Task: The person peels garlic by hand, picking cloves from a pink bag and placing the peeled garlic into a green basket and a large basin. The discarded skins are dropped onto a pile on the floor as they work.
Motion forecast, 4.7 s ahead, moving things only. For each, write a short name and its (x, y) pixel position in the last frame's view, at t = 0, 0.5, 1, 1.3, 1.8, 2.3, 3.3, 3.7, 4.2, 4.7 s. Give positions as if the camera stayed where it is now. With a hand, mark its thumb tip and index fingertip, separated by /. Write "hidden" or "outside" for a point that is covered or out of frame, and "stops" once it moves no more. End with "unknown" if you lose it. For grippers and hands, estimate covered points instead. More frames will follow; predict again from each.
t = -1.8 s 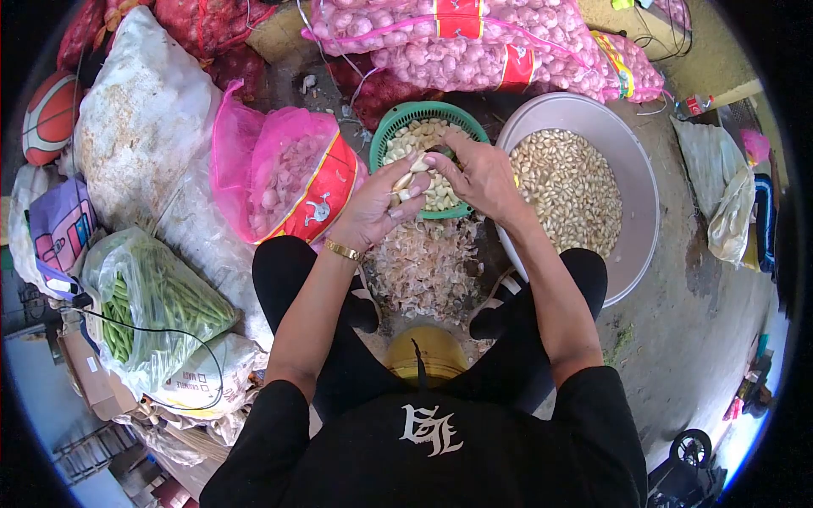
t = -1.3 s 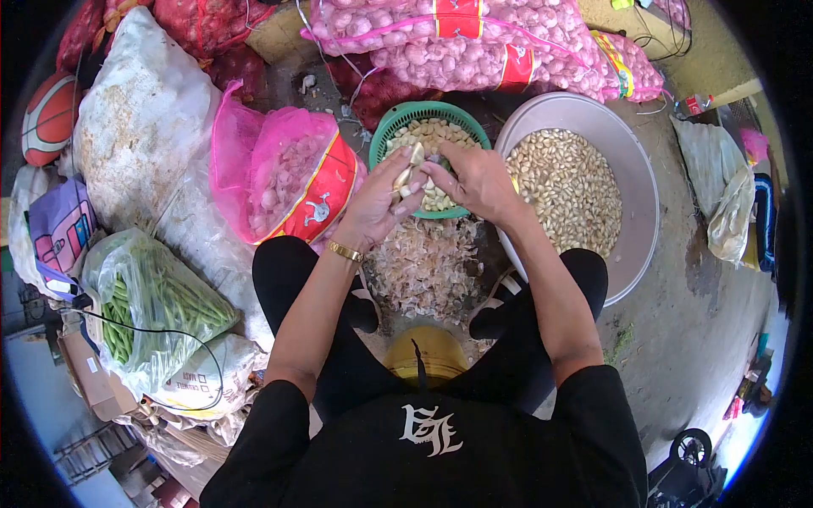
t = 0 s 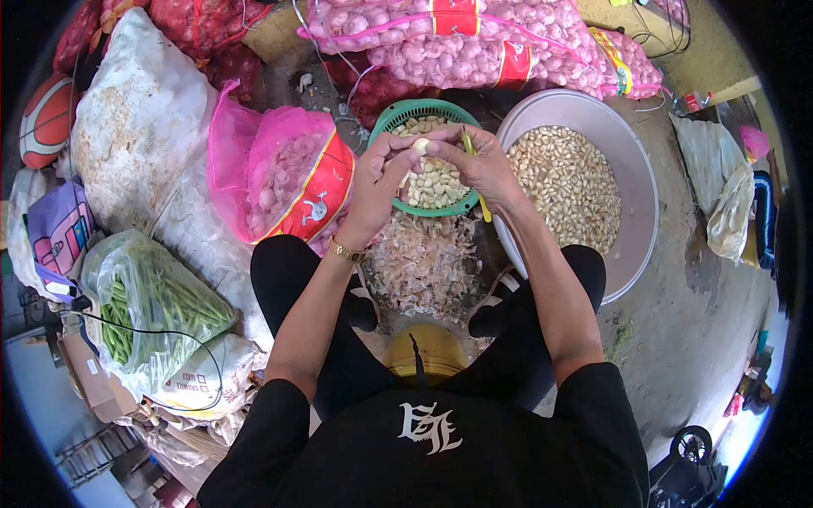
small yellow-handled knife: (475, 171) (502, 145) (450, 191) (443, 197) (436, 211) (431, 245) (439, 205) (450, 214) (464, 211) (443, 241)
handful of garlic cloves: (409, 171) (378, 165) (385, 161) (384, 156) (380, 150) (394, 149) (389, 151) (389, 152) (361, 143) (356, 144)
pale garlic clove: (422, 146) (453, 114) hidden hidden hidden hidden hidden hidden hidden hidden
left hand: (412, 151)/(419, 144) (372, 131)/(390, 128) (377, 131)/(396, 131) (377, 126)/(395, 126) (373, 120)/(393, 120) (385, 120)/(406, 121) (382, 121)/(402, 121) (382, 121)/(403, 121) (350, 114)/(373, 113) (344, 115)/(366, 109)
right hand: (432, 143)/(430, 142) (467, 114)/(465, 114) (441, 197)/(446, 188) (442, 204)/(442, 193) (417, 204)/(415, 195) (421, 242)/(424, 233) (428, 206)/(434, 208) (442, 212)/(451, 212) (446, 202)/(455, 201) (439, 249)/(443, 239)

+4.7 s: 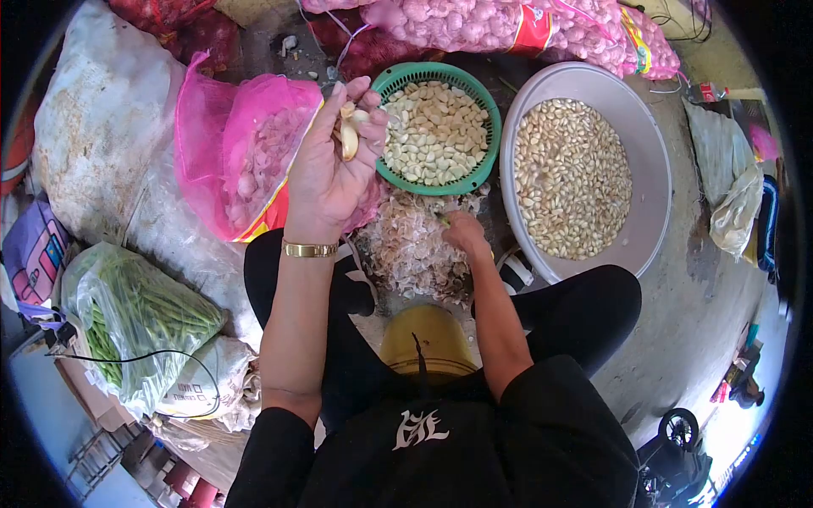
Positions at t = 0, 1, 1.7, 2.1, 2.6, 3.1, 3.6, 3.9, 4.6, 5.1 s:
small yellow-handled knife: (447, 222) (428, 120) hidden hidden hidden (499, 273) (502, 223) (503, 239) (496, 249) (501, 237)
handful of garlic cloves: (351, 130) (429, 161) (457, 240) (472, 265) (465, 256) (415, 210) (400, 181) stops
pale garlic clove: hidden hidden hidden hidden hidden (428, 190) (440, 163) (440, 159) (438, 156) (444, 164)
left hand: (334, 92)/(365, 83) (419, 118)/(454, 122) (461, 197)/(484, 203) (482, 229)/(503, 233) (472, 220)/(494, 223) (417, 189)/(423, 178) (434, 170)/(432, 161) (431, 169)/(431, 161) (429, 170)/(425, 156) (438, 167)/(443, 152)
right hand: (442, 231)/(446, 219) (390, 110)/(398, 104) (408, 187)/(409, 181) (412, 207)/(412, 195) (425, 217)/(423, 202) (482, 204)/(478, 201) (474, 146)/(460, 153) (467, 151)/(460, 184) (452, 149)/(447, 187) (455, 145)/(429, 163)

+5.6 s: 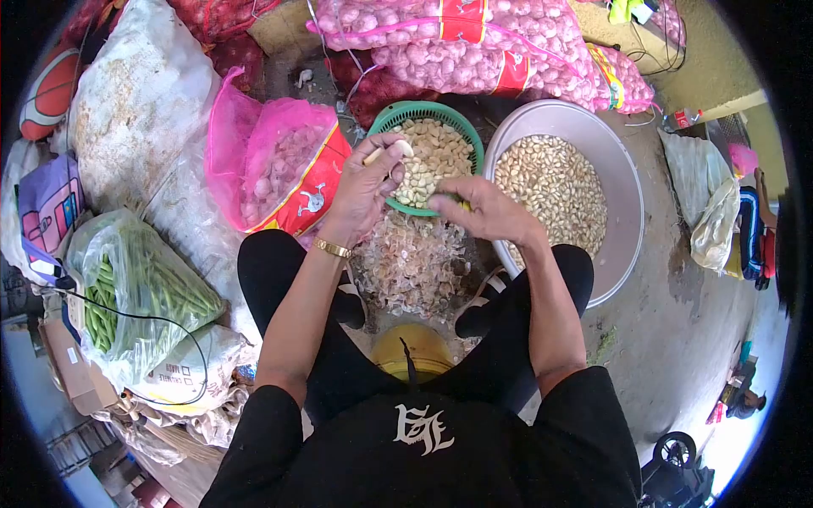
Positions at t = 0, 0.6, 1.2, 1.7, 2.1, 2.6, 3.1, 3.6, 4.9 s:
small yellow-handled knife: (467, 207) (472, 178) (471, 173) (465, 170) (472, 169) (460, 167) stops
handful of garlic cloves: (375, 156) (389, 165) (397, 165) (397, 167) (397, 166) (397, 168) (393, 167) stops
pale garlic clove: (403, 149) (424, 161) (430, 161) (427, 154) (426, 153) (426, 156) (424, 154) stops
left hand: (396, 146)/(399, 140) (419, 164)/(422, 147) (427, 164)/(430, 144) (423, 160)/(428, 154) (422, 158)/(425, 157) (421, 160)/(427, 157) (418, 158)/(421, 154) (420, 161)/(423, 156) (415, 153)/(418, 140)
right hand: (435, 195)/(441, 197) (437, 167)/(432, 161) (439, 163)/(439, 163) (436, 161)/(443, 162) (444, 152)/(443, 152) (433, 159)/(435, 156) (434, 157)/(433, 156) (436, 155)/(440, 156) (433, 156)/(432, 157)

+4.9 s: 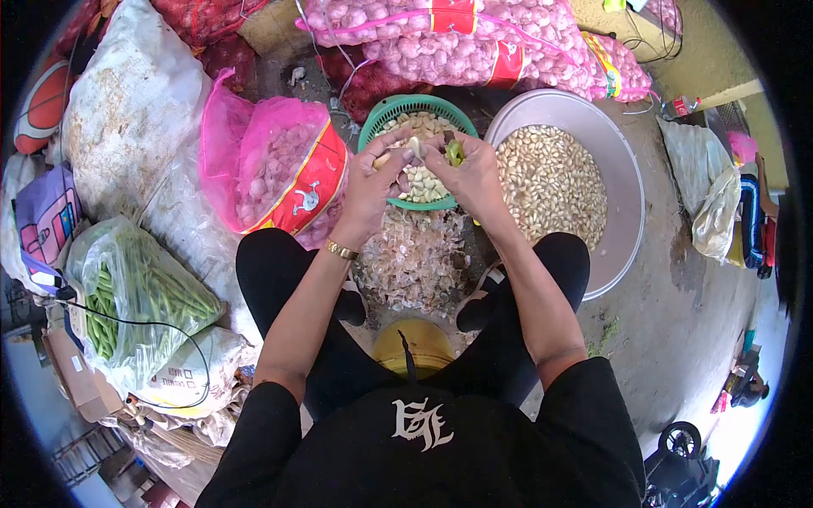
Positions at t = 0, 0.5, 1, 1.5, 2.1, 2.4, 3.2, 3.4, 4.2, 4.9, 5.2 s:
small yellow-handled knife: (456, 159) (484, 153) (465, 155) (452, 179) (428, 226) (415, 233) (439, 184) (441, 181) (464, 192) (451, 172) (465, 195)
handful of garlic cloves: (382, 160) (388, 160) (404, 162) (392, 139) (374, 166) (371, 167) (398, 184) (400, 183) (401, 182) (411, 179) (409, 169)
pale garlic clove: (413, 146) (414, 146) (430, 150) hidden hidden hidden hidden hidden hidden hidden hidden
left hand: (406, 148)/(410, 135) (414, 152)/(418, 146) (429, 156)/(432, 149) (412, 129)/(414, 125) (373, 140)/(389, 146) (365, 146)/(381, 147) (399, 156)/(412, 163) (402, 155)/(417, 161) (408, 158)/(416, 160) (407, 173)/(419, 162) (402, 166)/(414, 160)
right hand: (425, 150)/(424, 151) (459, 127)/(459, 126) (435, 143)/(436, 144) (433, 182)/(441, 176) (408, 237)/(407, 220) (397, 248)/(405, 222) (408, 187)/(435, 175) (412, 183)/(439, 175) (412, 186)/(441, 181) (421, 169)/(449, 168) (411, 194)/(442, 181)

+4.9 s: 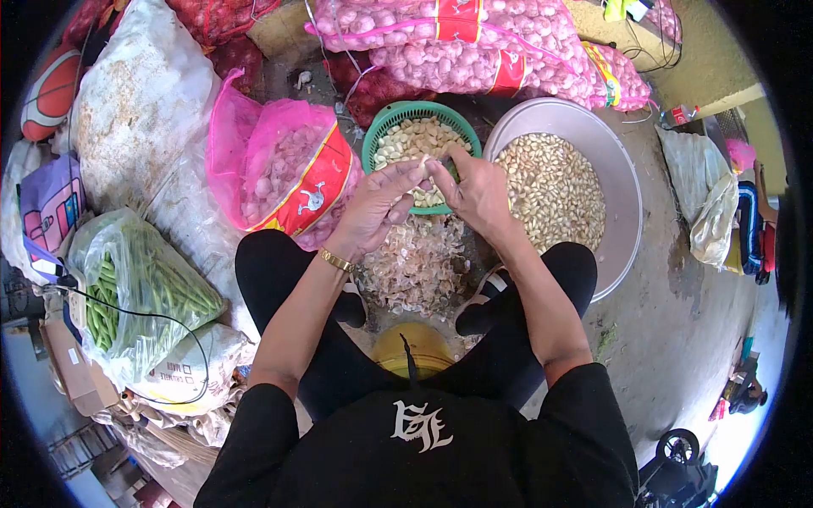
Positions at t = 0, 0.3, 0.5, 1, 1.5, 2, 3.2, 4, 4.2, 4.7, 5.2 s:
small yellow-handled knife: (455, 173) (468, 195) (470, 194) (457, 215) (461, 226) (451, 182) (444, 178) (441, 184) (457, 199) (457, 218) (457, 227)
handful of garlic cloves: (417, 179) (415, 170) (413, 173) (395, 165) (372, 177) (388, 180) (412, 172) (410, 179) (407, 178) (366, 175) (369, 174)
left hand: (413, 173)/(424, 163) (408, 166)/(419, 162) (411, 166)/(423, 160) (388, 155)/(403, 152) (369, 153)/(390, 160) (389, 169)/(402, 162) (414, 176)/(418, 167) (404, 175)/(419, 172) (402, 167)/(414, 167) (360, 151)/(386, 142) (372, 152)/(386, 146)
right hand: (426, 169)/(453, 170) (417, 193)/(446, 182) (417, 194)/(445, 179) (404, 229)/(427, 209) (405, 240)/(418, 225) (422, 178)/(435, 173) (423, 179)/(442, 179) (417, 191)/(435, 180) (416, 201)/(433, 189) (402, 226)/(421, 213) (404, 243)/(415, 227)

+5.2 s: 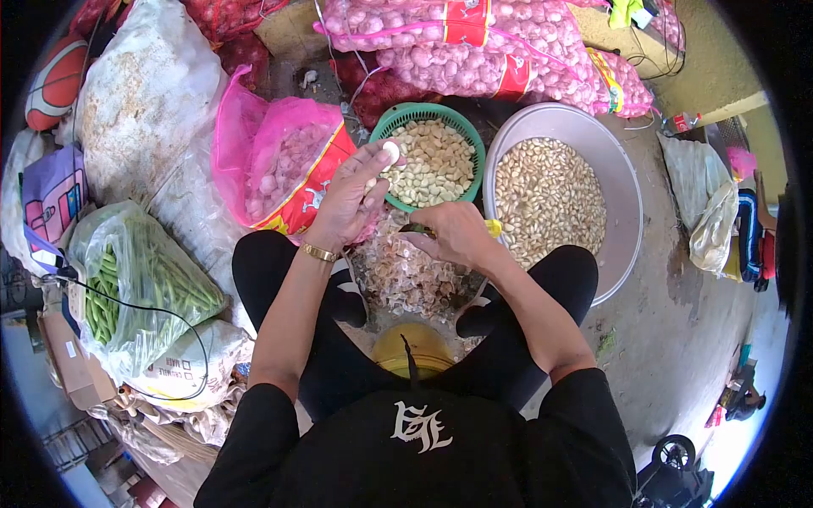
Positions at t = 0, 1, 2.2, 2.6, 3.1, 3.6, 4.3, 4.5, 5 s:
small yellow-handled knife: (462, 227) (475, 202) (476, 201) (475, 183) (477, 193) (476, 190) (477, 187) (475, 178) (471, 178)
handful of garlic cloves: (377, 173) (398, 176) (425, 161) (428, 160) (431, 160) (436, 167) (432, 166) (434, 161) (433, 170)
left hand: (381, 151)/(395, 146) (429, 170)/(433, 158) (421, 165)/(422, 153) (419, 160)/(424, 152) (424, 162)/(426, 157) (434, 176)/(435, 169) (421, 158)/(426, 165) (427, 161)/(431, 158) (425, 163)/(429, 165)
right hand: (409, 243)/(421, 227) (442, 163)/(438, 168) (459, 152)/(452, 166) (445, 159)/(442, 155) (442, 167)/(438, 164) (440, 162)/(438, 164) (439, 171)/(437, 164) (439, 173)/(437, 165) (435, 183)/(438, 170)

